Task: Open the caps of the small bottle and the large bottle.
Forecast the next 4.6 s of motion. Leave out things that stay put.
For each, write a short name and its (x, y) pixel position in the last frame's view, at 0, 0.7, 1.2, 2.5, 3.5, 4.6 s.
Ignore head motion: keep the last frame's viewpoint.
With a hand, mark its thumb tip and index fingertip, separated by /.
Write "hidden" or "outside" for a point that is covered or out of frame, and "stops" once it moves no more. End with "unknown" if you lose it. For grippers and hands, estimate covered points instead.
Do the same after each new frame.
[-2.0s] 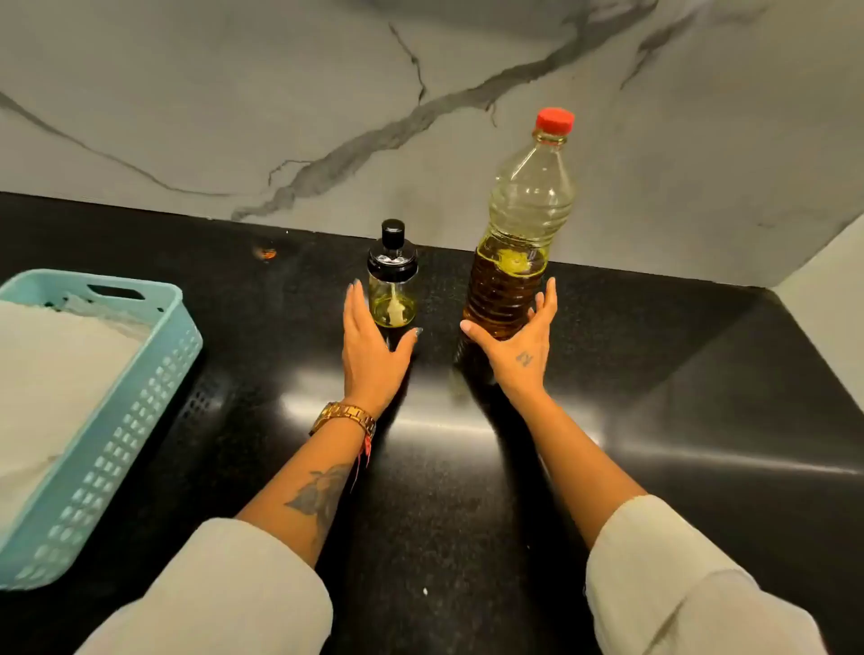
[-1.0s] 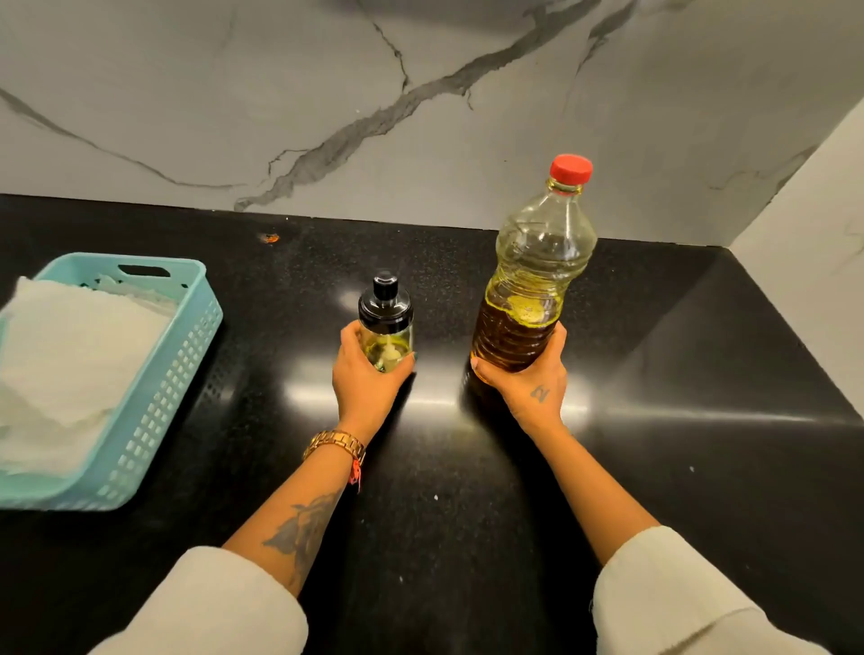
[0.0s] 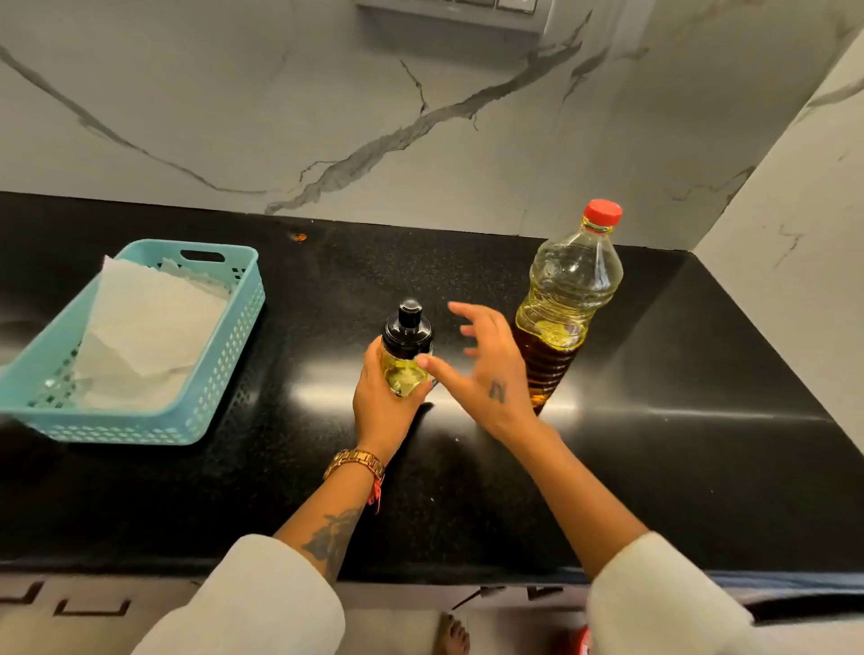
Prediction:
small glass oil bottle: (406, 367) (403, 366) (405, 367) (405, 366) (402, 354) (402, 349)
black nozzle cap: (408, 330) (404, 321) (404, 318) (402, 317) (445, 359) (453, 349)
left hand: (437, 379)/(392, 337) (431, 376)/(397, 345) (431, 377)/(397, 333) (430, 378)/(399, 337) (437, 381)/(372, 324) (609, 278)/(580, 220)
right hand: (419, 357)/(450, 305) (381, 343)/(387, 280) (382, 343)/(398, 291) (384, 342)/(402, 294) (439, 377)/(451, 312) (589, 214)/(581, 193)

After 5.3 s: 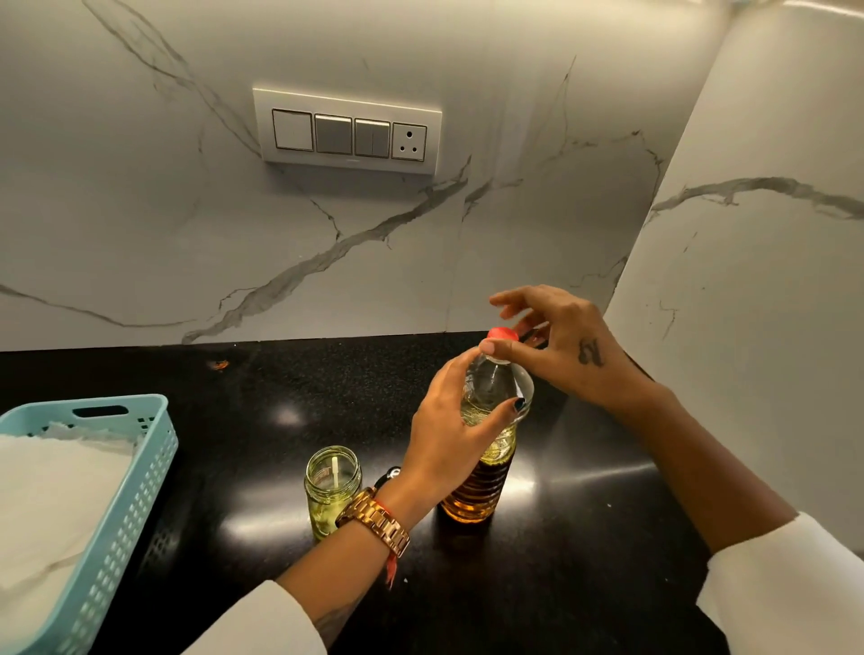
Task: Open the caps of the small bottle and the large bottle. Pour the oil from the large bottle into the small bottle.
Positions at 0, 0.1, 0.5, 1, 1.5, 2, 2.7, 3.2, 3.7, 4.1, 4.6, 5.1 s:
small glass oil bottle: (333, 492) (333, 492) (333, 492) (333, 492) (333, 492) (333, 492) (333, 492) (331, 482) (316, 429) (323, 425) stops
large plastic oil bottle: (486, 436) (487, 436) (487, 436) (487, 435) (484, 428) (484, 428) (479, 429) (467, 418) (449, 367) (473, 345) (477, 332) (477, 327)
red screw cap: (502, 336) (504, 336) (503, 336) (504, 332) (542, 435) (523, 490) stops
left hand: (516, 399)/(491, 346) (516, 399)/(491, 346) (517, 400)/(492, 346) (519, 400)/(486, 345) (495, 455)/(443, 390) (478, 473)/(433, 412) (364, 511)/(289, 450) (365, 508)/(329, 469) (352, 466)/(317, 417) (359, 466)/(329, 412) stops
right hand: (486, 341)/(487, 301) (484, 339)/(486, 319) (483, 345)/(484, 317) (488, 337)/(483, 315) (534, 444)/(532, 422) (500, 496)/(511, 442) (448, 436)/(484, 385) (433, 426)/(465, 377) (418, 401)/(427, 329) (433, 379)/(432, 316) (433, 371)/(425, 308) (435, 363)/(425, 303)

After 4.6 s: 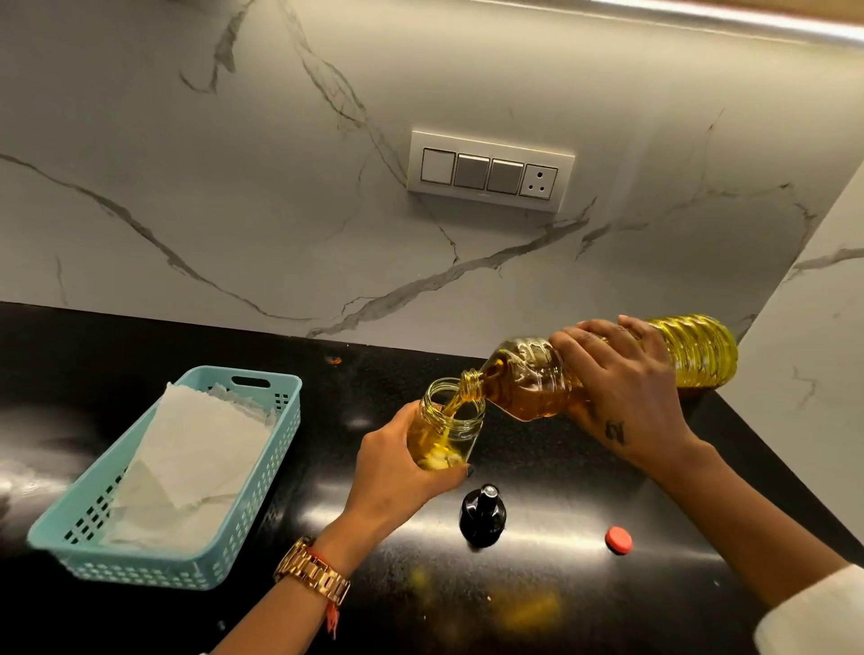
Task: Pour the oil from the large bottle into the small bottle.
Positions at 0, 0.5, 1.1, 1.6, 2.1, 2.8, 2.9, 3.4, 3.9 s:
small glass oil bottle: (447, 425) (448, 423) (448, 427) (448, 427) (445, 426) (438, 416) (438, 413) (445, 424) (432, 481)
large plastic oil bottle: (603, 366) (607, 361) (610, 362) (612, 361) (609, 359) (581, 392) (576, 399) (585, 421) (596, 451)
left hand: (473, 468)/(449, 413) (475, 467)/(451, 414) (475, 471)/(450, 415) (475, 473)/(449, 414) (472, 471)/(448, 414) (465, 462)/(443, 406) (464, 458)/(445, 403) (464, 471)/(450, 416) (447, 531)/(438, 475)
right hand: (550, 396)/(554, 335) (556, 389)/(557, 331) (559, 392)/(558, 332) (563, 393)/(560, 331) (559, 390)/(555, 330) (535, 418)/(550, 354) (536, 425)/(550, 359) (548, 422)/(579, 369) (567, 445)/(605, 411)

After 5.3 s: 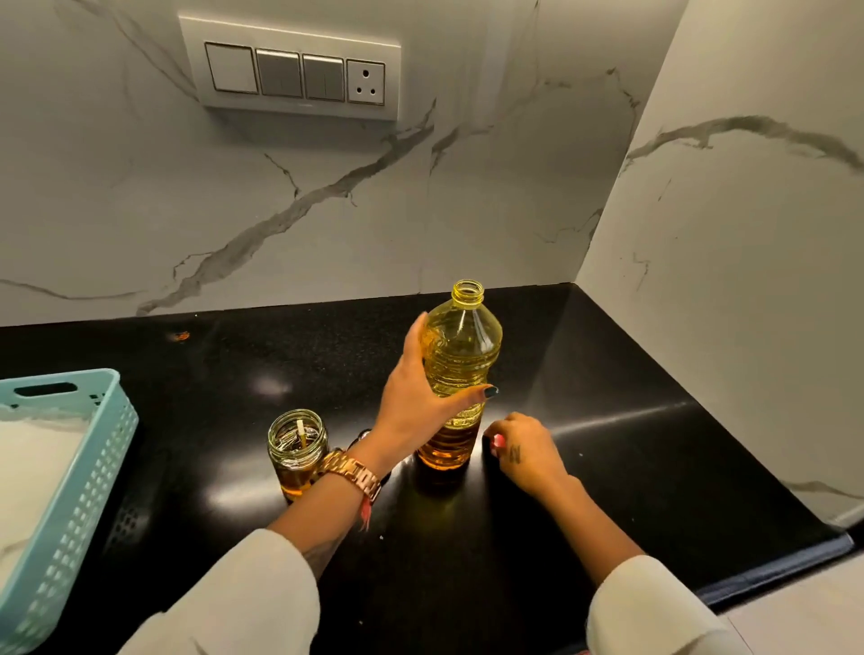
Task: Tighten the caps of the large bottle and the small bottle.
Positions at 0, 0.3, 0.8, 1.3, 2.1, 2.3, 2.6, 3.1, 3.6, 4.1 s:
red screw cap: (498, 442) (526, 333) (465, 285) stops
left hand: (493, 391)/(433, 312) (482, 382)/(435, 318) (478, 382)/(436, 319) (478, 384)/(436, 318) (477, 385)/(436, 317) (476, 386)/(435, 319) (477, 385)/(435, 317) (478, 386)/(437, 318) (477, 386)/(435, 317) (450, 371)/(438, 368)
right hand: (498, 444)/(486, 433) (520, 341)/(515, 319) (462, 289)/(440, 276) (464, 307)/(441, 264) (447, 297)/(462, 274) (457, 289)/(442, 273) (453, 296)/(450, 256) (457, 287)/(458, 242) (455, 299)/(471, 251) (446, 428)/(473, 382)

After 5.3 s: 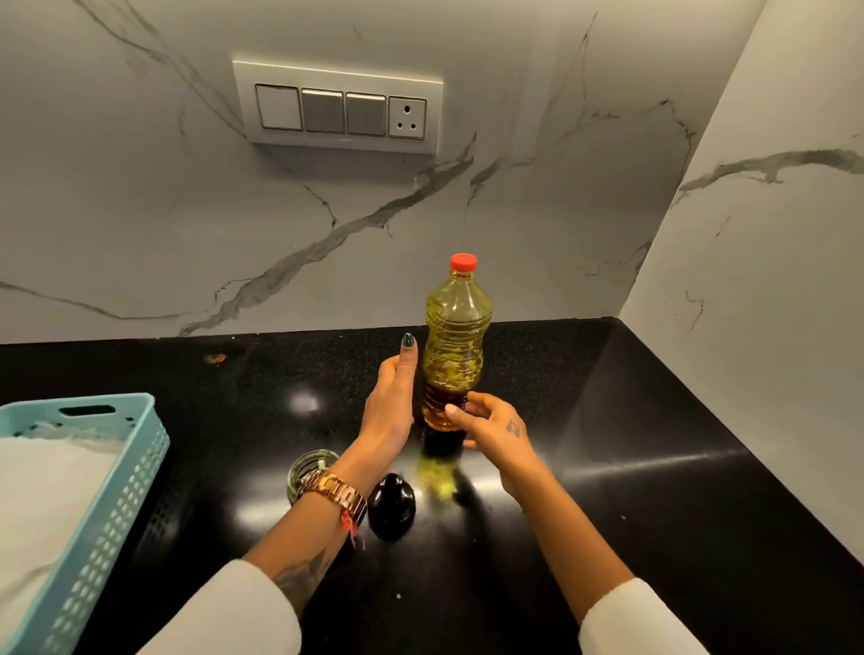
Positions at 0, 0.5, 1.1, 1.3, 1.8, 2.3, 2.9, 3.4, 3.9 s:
small glass oil bottle: (311, 486) (311, 486) (317, 505) (317, 510) stops
black nozzle cap: (391, 505) (363, 515) (265, 488) (256, 502) stops
left hand: (409, 338)/(415, 347) (344, 480)/(304, 417) (351, 517)/(322, 458) (350, 517)/(322, 462) stops
right hand: (444, 407)/(466, 391) (368, 521)/(375, 458) (323, 489)/(300, 432) (317, 499)/(283, 456) (283, 501)/(338, 451) (309, 505)/(288, 452) (300, 506)/(295, 451) (316, 505)/(291, 455) (319, 504)/(287, 459)

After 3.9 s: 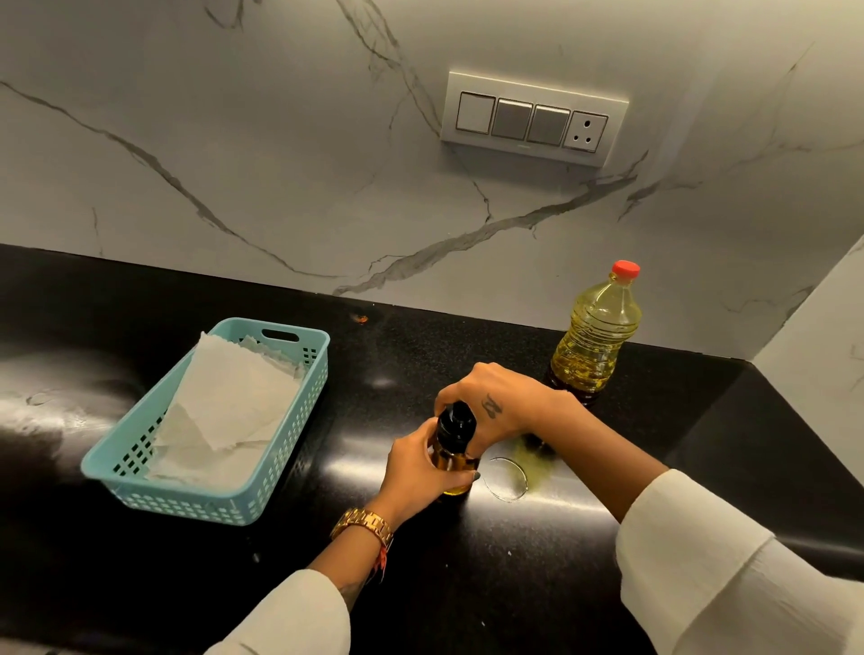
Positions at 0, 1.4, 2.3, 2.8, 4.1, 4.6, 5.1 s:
right hand: (462, 450)/(437, 408) (449, 445)/(449, 401) (462, 445)/(439, 401) (447, 446)/(451, 403) (438, 443)/(442, 400) (469, 401)/(443, 370) (470, 407)/(453, 382)

